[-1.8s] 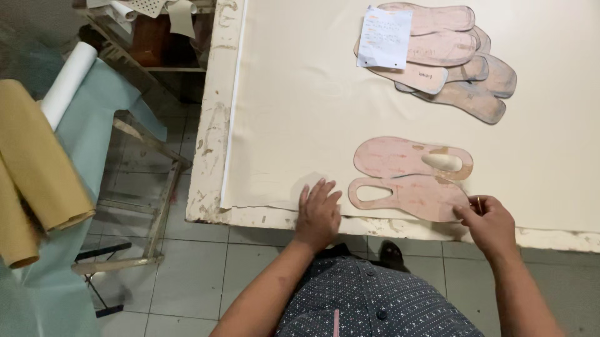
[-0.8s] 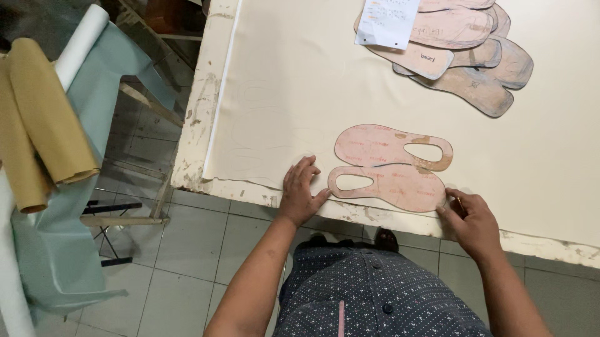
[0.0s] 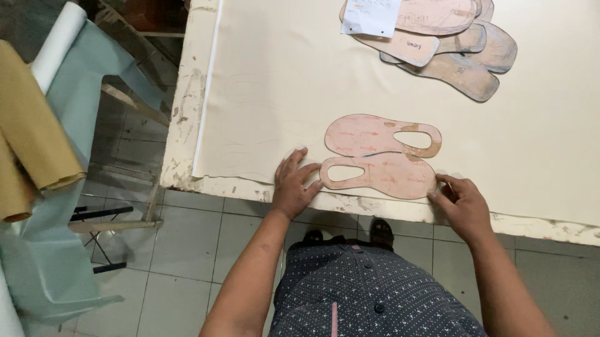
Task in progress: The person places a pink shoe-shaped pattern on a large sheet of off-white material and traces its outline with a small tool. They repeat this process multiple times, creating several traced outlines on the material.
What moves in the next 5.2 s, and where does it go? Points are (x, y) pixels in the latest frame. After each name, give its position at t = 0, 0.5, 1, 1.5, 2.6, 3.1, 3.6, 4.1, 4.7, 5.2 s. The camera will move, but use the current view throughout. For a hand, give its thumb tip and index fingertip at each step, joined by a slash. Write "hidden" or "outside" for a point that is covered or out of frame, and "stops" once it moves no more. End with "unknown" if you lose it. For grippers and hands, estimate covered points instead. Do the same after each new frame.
pink double shoe-shaped pattern with two holes: (381, 155) (381, 158) (380, 158) (382, 157) (395, 148) (377, 156) stops
left hand: (321, 184)/(319, 167) (322, 187)/(320, 169) (321, 187)/(319, 169) (321, 186)/(319, 167) (318, 186)/(312, 163) (321, 188)/(316, 169) (317, 187)/(314, 171) (319, 185)/(316, 170) (317, 182)/(306, 169) (316, 181)/(305, 168)
right hand: (430, 193)/(438, 179) (431, 195)/(440, 181) (430, 196)/(437, 180) (434, 191)/(442, 181) (426, 186)/(462, 181) (420, 191)/(435, 180) stops

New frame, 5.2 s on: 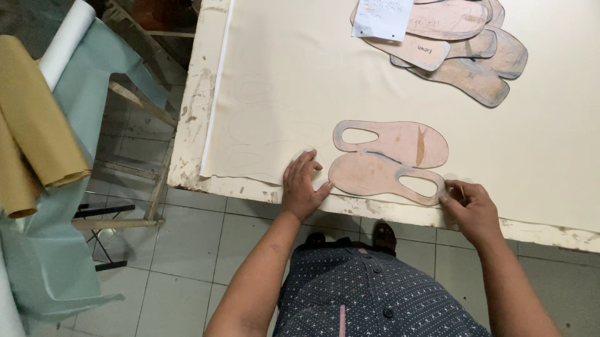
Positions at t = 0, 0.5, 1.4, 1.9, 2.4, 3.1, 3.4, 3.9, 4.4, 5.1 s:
pink double shoe-shaped pattern with two holes: (389, 159) (390, 157) (408, 119) (403, 160) (392, 158) stops
left hand: (330, 184)/(319, 170) (333, 183)/(329, 169) (375, 174)/(374, 162) (352, 189)/(346, 183) (330, 184)/(319, 165) (331, 186)/(329, 171) (330, 186)/(319, 167) (330, 187)/(327, 172) stops
right hand: (442, 197)/(449, 186) (443, 193)/(449, 183) (465, 179)/(425, 189) (449, 190)/(452, 182) (444, 187)/(448, 182) (442, 193)/(449, 179) stops

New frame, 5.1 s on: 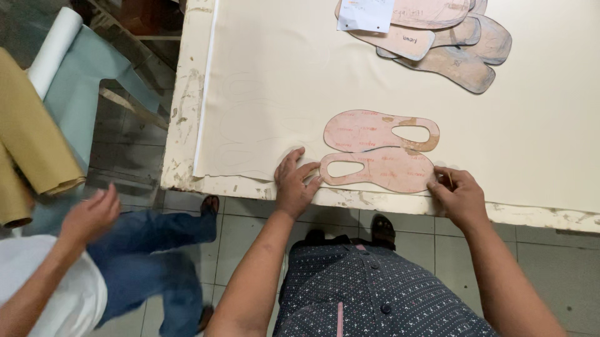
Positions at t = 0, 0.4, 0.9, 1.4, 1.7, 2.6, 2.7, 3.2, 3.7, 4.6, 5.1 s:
small thin tracing tool: (451, 179) (440, 180) (428, 179) (425, 176) hidden hidden hidden hidden hidden hidden (326, 112)
left hand: (322, 181)/(318, 167) (321, 182)/(319, 168) (380, 189)/(393, 176) (407, 191)/(403, 177) (406, 195)/(404, 180) (418, 196)/(422, 180) (416, 195)/(420, 178) (413, 189)/(409, 171) (419, 183)/(412, 162) (416, 184)/(421, 170) (408, 184)/(412, 176)
right hand: (431, 183)/(438, 172) (430, 184)/(432, 173) (427, 185)/(424, 176) (422, 181)/(421, 174) (392, 146)/(391, 141) (366, 177)/(365, 177) (355, 182)/(352, 181) (327, 176)/(326, 176) (324, 155)/(322, 155) (341, 139)/(345, 140) (325, 110)/(328, 110)

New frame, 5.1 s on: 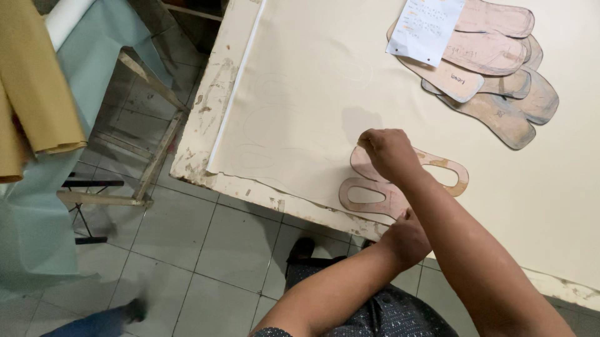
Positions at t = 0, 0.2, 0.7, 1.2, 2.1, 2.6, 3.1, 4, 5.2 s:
small thin tracing tool: (361, 143) (374, 137) (460, 160) (480, 188) (462, 238) (405, 218) (456, 199) (411, 184) (472, 181)
left hand: (425, 231)/(430, 223) (423, 232)/(429, 224) (427, 236)/(431, 223) (430, 234)/(436, 220) (426, 221)/(433, 222) (423, 211)/(429, 205) (423, 225)/(431, 214) (414, 224)/(420, 212) (416, 214)/(431, 189)
right hand: (360, 142)/(362, 141) (375, 138)/(375, 135) (460, 161)/(462, 159) (481, 189)/(481, 187) (463, 240)/(463, 237) (404, 224)/(405, 216) (461, 205)/(457, 200) (408, 185)/(406, 183) (470, 181)/(471, 183)

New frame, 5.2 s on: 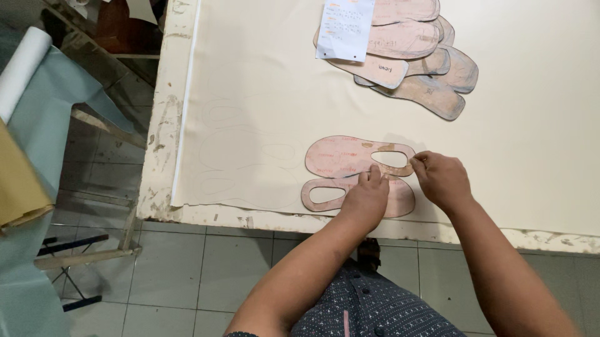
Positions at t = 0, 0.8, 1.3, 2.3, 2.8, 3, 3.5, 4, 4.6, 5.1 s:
pink double shoe-shaped pattern with two holes: (359, 176) (358, 175) (358, 175) (356, 179) (354, 179) (354, 180) (352, 180) (350, 177) (379, 149) (349, 151)
small thin tracing tool: (414, 159) (409, 145) (402, 186) (352, 189) (322, 203) (310, 199) (332, 189) (391, 179) (446, 167) hidden
left hand: (375, 201)/(383, 175) (375, 197)/(377, 178) (368, 207)/(368, 186) (316, 211)/(313, 175) (316, 211)/(312, 175) (314, 211)/(311, 175) (313, 212)/(309, 175) (309, 209)/(309, 185) (315, 203)/(308, 175) (310, 189)/(283, 159)
right hand: (412, 159)/(415, 161) (405, 144)/(407, 144) (401, 188)/(402, 185) (349, 193)/(352, 190) (321, 206)/(323, 203) (309, 201)/(309, 197) (331, 191)/(332, 187) (396, 182)/(397, 183) (427, 167)/(427, 169) (395, 171)/(391, 169)

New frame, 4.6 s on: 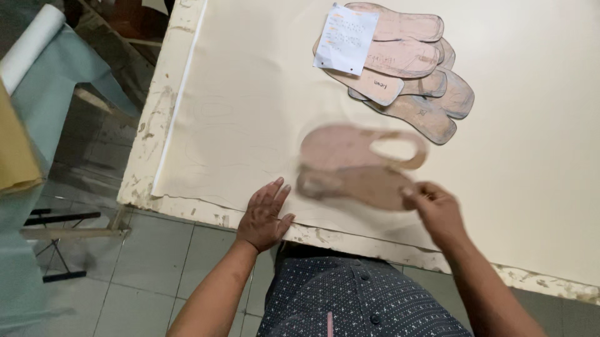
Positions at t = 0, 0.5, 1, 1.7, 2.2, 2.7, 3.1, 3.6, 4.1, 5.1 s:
pink double shoe-shaped pattern with two holes: (362, 168) (333, 165) (310, 185) (331, 130) (373, 103) (345, 111) stops
stack of sole patterns with a white paper note: (396, 70) (396, 70) (394, 45) (404, 19) stops
left hand: (291, 214)/(287, 185) (286, 200)/(264, 166) (296, 204)/(289, 171) (319, 146)/(299, 111) (282, 130)/(278, 113) (289, 135)/(288, 120) (289, 134)/(288, 119) (289, 135)/(288, 121) (288, 133)/(277, 118) (287, 132)/(285, 119)
right hand: (406, 192)/(408, 194) (376, 192)/(373, 189) (369, 90)/(370, 78) (369, 149)/(388, 139) (406, 127)/(409, 127) (388, 137)/(395, 137) (387, 153)/(397, 138) (387, 150)/(396, 136) stops

